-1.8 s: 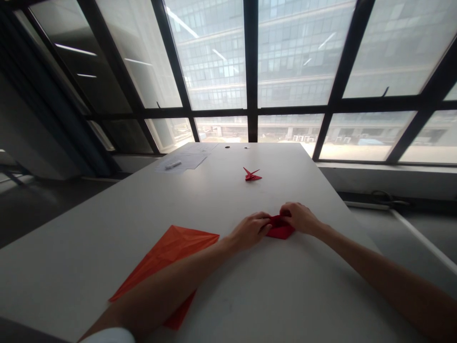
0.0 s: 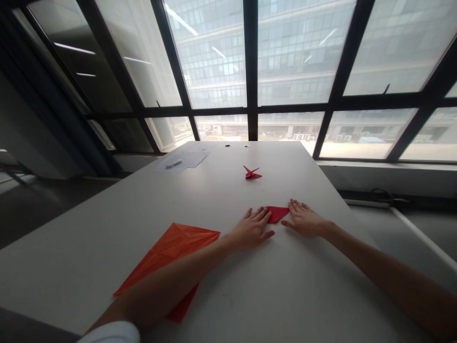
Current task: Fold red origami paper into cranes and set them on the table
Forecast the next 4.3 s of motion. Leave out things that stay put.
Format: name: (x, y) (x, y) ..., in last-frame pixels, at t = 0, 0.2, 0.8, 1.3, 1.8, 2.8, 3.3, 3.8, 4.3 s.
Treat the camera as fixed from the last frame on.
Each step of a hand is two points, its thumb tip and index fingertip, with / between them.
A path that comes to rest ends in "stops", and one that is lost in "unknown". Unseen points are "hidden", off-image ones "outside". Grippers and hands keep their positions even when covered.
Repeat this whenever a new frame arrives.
left hand: (275, 233)/(274, 213) (275, 234)/(274, 212) (272, 228)/(268, 211) (261, 214)/(265, 210) (260, 217)/(264, 205) (273, 229)/(269, 211) (274, 232)/(274, 212) (271, 228)/(274, 213) (258, 214)/(258, 214)
right hand: (281, 220)/(289, 203) (279, 214)/(287, 194) (277, 218)/(275, 203) (276, 216)/(274, 201) (278, 215)/(272, 202) (273, 219)/(268, 205) (285, 202)/(285, 185) (275, 215)/(266, 206) (275, 214)/(268, 212)

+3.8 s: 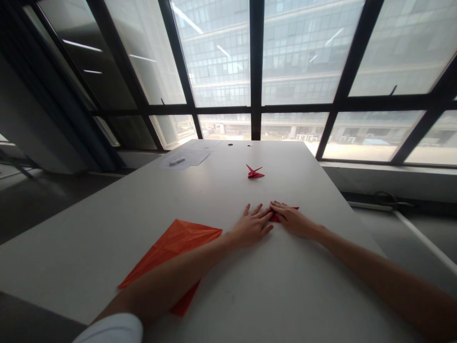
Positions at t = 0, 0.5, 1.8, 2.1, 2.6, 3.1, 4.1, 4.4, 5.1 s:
left hand: (273, 227)/(276, 212) (260, 213)/(260, 213) (274, 227)/(274, 210) (275, 229)/(274, 210) (267, 223)/(256, 208) (261, 213)/(265, 213) (274, 226)/(275, 210) (273, 226)/(273, 208) (266, 220)/(266, 205)
right hand: (277, 214)/(268, 206) (277, 214)/(270, 211) (275, 218)/(274, 220) (272, 217)/(270, 206) (269, 223)/(269, 206) (273, 219)/(268, 205) (279, 210)/(270, 209) (270, 221)/(266, 206) (270, 221)/(265, 207)

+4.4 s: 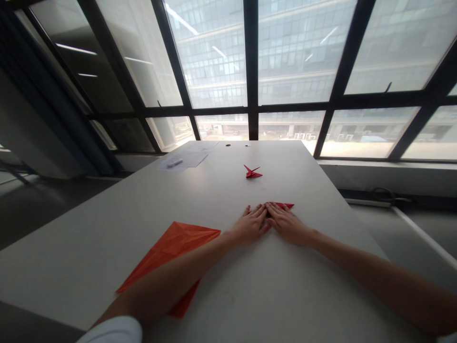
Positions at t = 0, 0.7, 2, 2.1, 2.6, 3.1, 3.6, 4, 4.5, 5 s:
left hand: (271, 225)/(271, 208) (264, 219)/(264, 204) (261, 216)/(264, 211) (261, 216)/(264, 209) (261, 214)/(263, 213) (261, 208)/(266, 209) (267, 219)/(269, 219) (264, 216)/(271, 211) (269, 230)/(259, 210) (277, 233)/(273, 212)
right hand: (268, 220)/(264, 206) (268, 220)/(263, 207) (275, 216)/(274, 211) (276, 216)/(275, 210) (276, 215)/(272, 207) (276, 210)/(273, 212) (271, 220)/(271, 219) (274, 214)/(271, 216) (273, 216)/(274, 222) (274, 211)/(273, 213)

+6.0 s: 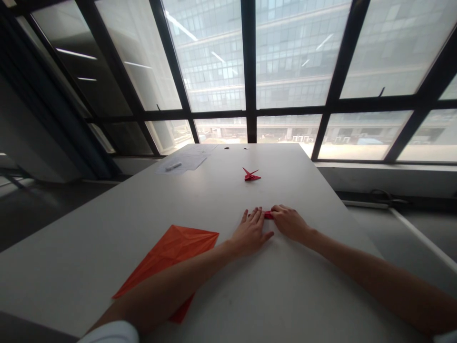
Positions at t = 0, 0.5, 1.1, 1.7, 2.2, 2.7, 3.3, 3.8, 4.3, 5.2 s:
left hand: (273, 233)/(267, 212) (274, 235)/(265, 212) (266, 224)/(259, 207) (267, 229)/(261, 211) (265, 224)/(261, 210) (261, 217)/(266, 215) (261, 217)/(264, 214) (264, 220)/(268, 218) (265, 219)/(267, 218) (270, 214)/(267, 212)
right hand: (275, 216)/(271, 219) (265, 226)/(261, 211) (264, 226)/(261, 211) (271, 216)/(270, 200) (271, 220)/(268, 207) (271, 215)/(265, 213) (270, 218)/(264, 219) (267, 221)/(266, 220) (268, 221)/(263, 213) (268, 209)/(268, 212)

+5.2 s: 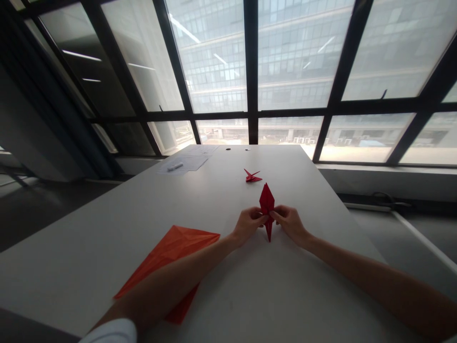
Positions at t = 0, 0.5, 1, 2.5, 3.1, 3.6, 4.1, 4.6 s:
red origami paper (partly folded crane): (267, 208) (270, 209) (269, 210) (272, 206) stops
left hand: (271, 215)/(268, 214) (270, 216)/(264, 209) (267, 217)/(266, 216) (268, 216)/(266, 214) (269, 220)/(267, 216) (263, 215)/(265, 213) stops

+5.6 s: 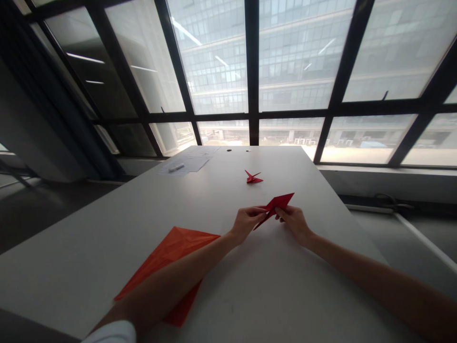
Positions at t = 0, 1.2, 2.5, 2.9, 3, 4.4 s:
red origami paper (partly folded crane): (275, 207) (274, 209) (272, 212) (271, 213) (269, 210) (262, 207)
left hand: (268, 213)/(268, 211) (265, 212)/(257, 201) (269, 214)/(268, 210) (271, 216)/(270, 217) (268, 214)/(269, 217) (265, 210)/(265, 208)
right hand: (275, 208)/(273, 210) (271, 215)/(271, 217) (268, 219)/(266, 219) (267, 221)/(264, 221) (268, 217)/(265, 218) (270, 215)/(270, 211)

